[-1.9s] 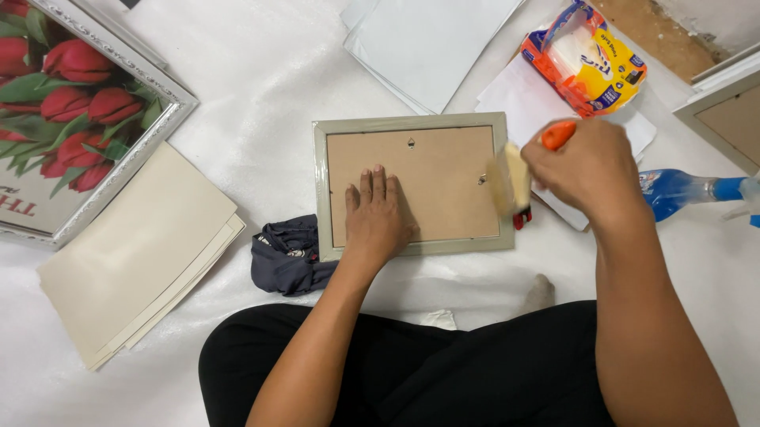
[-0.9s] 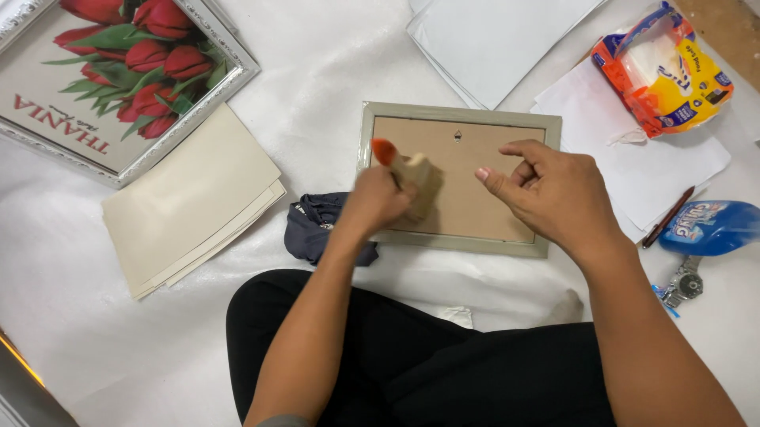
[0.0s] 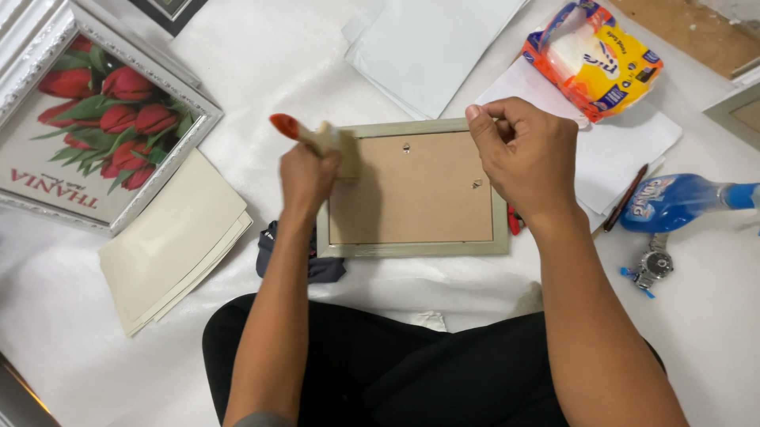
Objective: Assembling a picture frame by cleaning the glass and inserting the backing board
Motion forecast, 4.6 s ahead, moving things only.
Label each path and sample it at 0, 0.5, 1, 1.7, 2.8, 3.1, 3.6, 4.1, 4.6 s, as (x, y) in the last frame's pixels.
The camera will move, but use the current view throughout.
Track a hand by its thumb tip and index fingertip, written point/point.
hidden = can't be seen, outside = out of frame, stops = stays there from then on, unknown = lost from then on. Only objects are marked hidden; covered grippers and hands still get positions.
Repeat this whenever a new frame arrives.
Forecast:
wooden paintbrush with orange tip: (323, 142) (485, 156) (429, 220) (367, 218) (578, 195) stops
left hand: (337, 161)/(331, 166) (487, 170)/(486, 161) (448, 235)/(437, 246) (385, 234)/(356, 224) (349, 202)/(329, 188) (336, 197)/(304, 181) (334, 210)/(305, 202) stops
right hand: (474, 108)/(478, 124) (561, 66)/(548, 101) (668, 50)/(613, 72) (601, 65)/(552, 95) (484, 135)/(486, 134) (442, 190)/(477, 178) (456, 192)/(495, 184) (462, 193)/(499, 185) (481, 187)/(504, 185)

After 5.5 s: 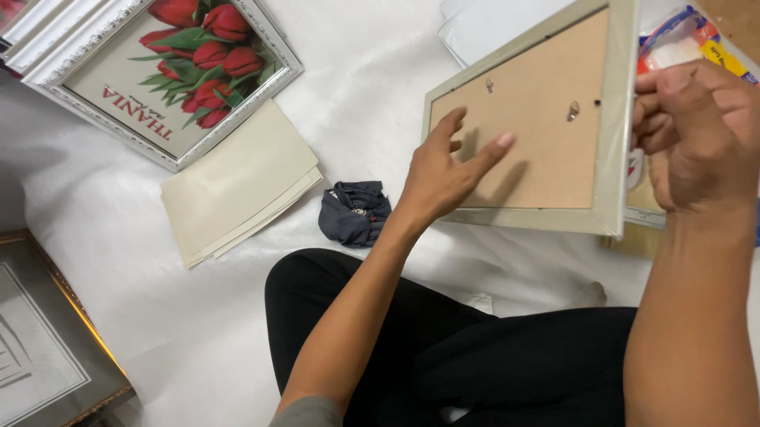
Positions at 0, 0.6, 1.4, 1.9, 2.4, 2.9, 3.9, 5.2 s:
silver picture frame with gray tulip print: (528, 125) (492, 116) (473, 96) (473, 88) (462, 96) (464, 84) (467, 113) (418, 130)
dark gray cloth: (354, 213) (354, 213) (454, 221) (471, 200) (460, 202) (487, 134) (458, 200) (530, 187)
left hand: (511, 144)/(462, 111) (545, 125)/(509, 45) (493, 120)/(472, 48) (488, 132)/(474, 53) (469, 135)/(457, 58) (478, 134)/(471, 63) (499, 127)/(468, 68) (339, 160)/(340, 106)
right hand: (674, 85)/(643, 85) (425, 274)/(422, 254) (475, 210)/(474, 203) (487, 223)/(490, 204) (469, 222)/(470, 200) (528, 151)/(500, 138) (472, 218)/(459, 210) (551, 159)/(541, 167)

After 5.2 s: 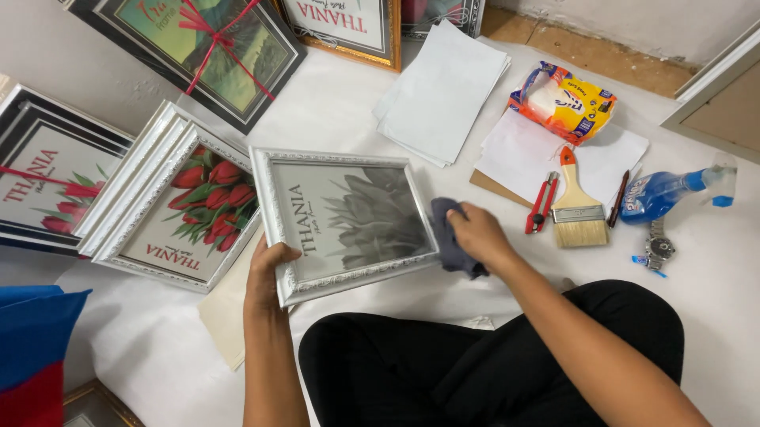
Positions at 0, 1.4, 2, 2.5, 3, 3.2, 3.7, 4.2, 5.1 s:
silver picture frame with gray tulip print: (350, 221) (403, 208) (398, 211) (392, 216) (393, 215) (403, 210) (411, 210) (396, 213) (401, 208)
dark gray cloth: (452, 237) (498, 235) (477, 222) (362, 161) (356, 230) (465, 236) (386, 194) (368, 165) (470, 269)
left hand: (289, 260)/(286, 221) (336, 247)/(346, 228) (344, 250)/(355, 215) (340, 242)/(350, 209) (316, 216)/(347, 212) (339, 221)/(355, 212) (329, 216)/(355, 213) (352, 241)/(354, 206) (346, 242)/(354, 206)
right hand: (445, 214)/(447, 221) (480, 222)/(494, 216) (477, 204)/(485, 202) (362, 168)/(356, 154) (359, 265)/(338, 243) (445, 251)/(454, 226) (376, 223)/(368, 196) (354, 187)/(345, 166) (458, 266)/(468, 257)

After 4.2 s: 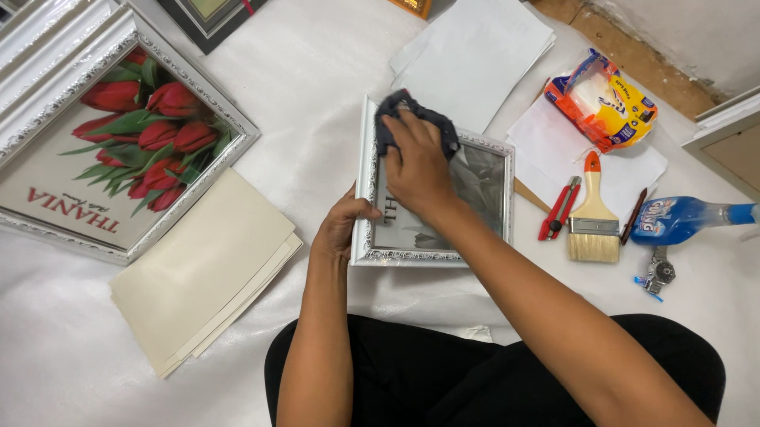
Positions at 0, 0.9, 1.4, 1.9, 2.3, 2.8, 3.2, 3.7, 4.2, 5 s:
dark gray cloth: (416, 123) (497, 267) (432, 269) (487, 287) (395, 224) (487, 149) (415, 216) (423, 178) (508, 149) (449, 226)
left hand: (379, 218)/(377, 171) (364, 216)/(370, 171) (369, 215)/(372, 166) (370, 218)/(371, 168) (369, 212)/(376, 170) (383, 214)/(385, 168) (378, 192)/(377, 162) (378, 186)/(379, 163) (382, 189)/(379, 162) (364, 176)/(378, 168)
right hand: (391, 149)/(385, 118) (487, 260)/(492, 249) (424, 300)/(408, 267) (500, 269)/(494, 259) (398, 224)/(393, 195) (499, 153)/(499, 134) (417, 259)/(397, 236) (410, 208)/(407, 172) (511, 167)/(510, 142) (448, 248)/(446, 216)

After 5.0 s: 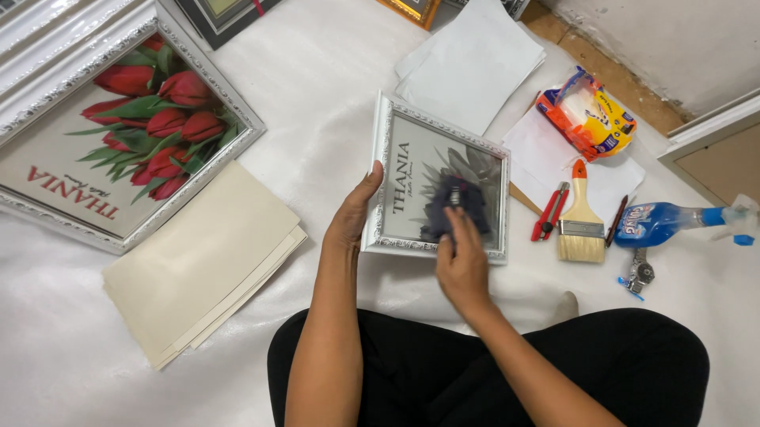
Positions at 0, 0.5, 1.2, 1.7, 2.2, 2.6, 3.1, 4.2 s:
silver picture frame with gray tulip print: (439, 183) (440, 178) (438, 186) (442, 182) (502, 135) (447, 175) (422, 195) (413, 182)
dark gray cloth: (456, 209) (422, 115) (513, 302) (490, 300) stops
left hand: (368, 172)/(377, 168) (391, 176)/(391, 157) (369, 198)/(374, 162) (360, 196)/(366, 168) (357, 149)/(336, 168) (362, 174)/(344, 170) (348, 177)/(334, 171) (363, 219)/(343, 196)
right hand: (446, 240)/(444, 209) (412, 147)/(408, 117) (510, 307)/(497, 300) (434, 222)/(416, 192) (510, 185)/(542, 164) (495, 202)/(497, 190) (454, 229)/(456, 236) (478, 204)/(482, 182)

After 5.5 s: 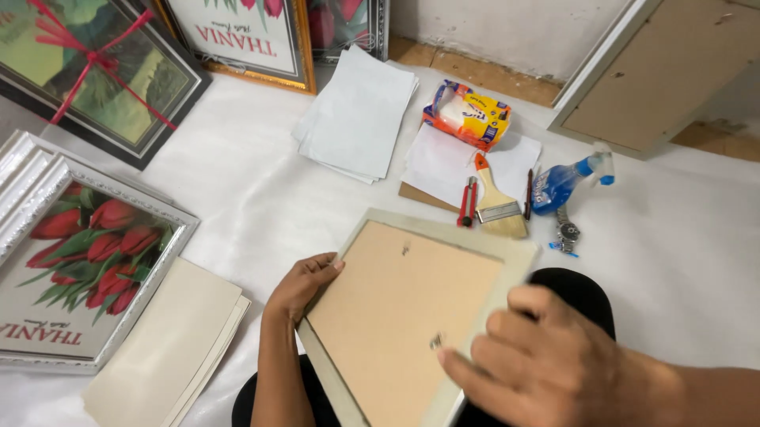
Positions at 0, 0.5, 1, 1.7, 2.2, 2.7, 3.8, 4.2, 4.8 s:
silver picture frame with gray tulip print: (401, 318) (592, 373) (658, 251) (715, 146) (673, 130) (665, 127) (671, 124) (667, 117) (688, 90)
left hand: (341, 266)/(341, 261) (473, 249)/(462, 236) (662, 147)/(633, 141) (665, 254)/(652, 210) (674, 251)/(650, 191) (665, 272)/(648, 213) (660, 274)/(638, 216) (657, 272)/(634, 215) (689, 253)/(657, 191)
right hand: (457, 366)/(440, 361) outside unknown

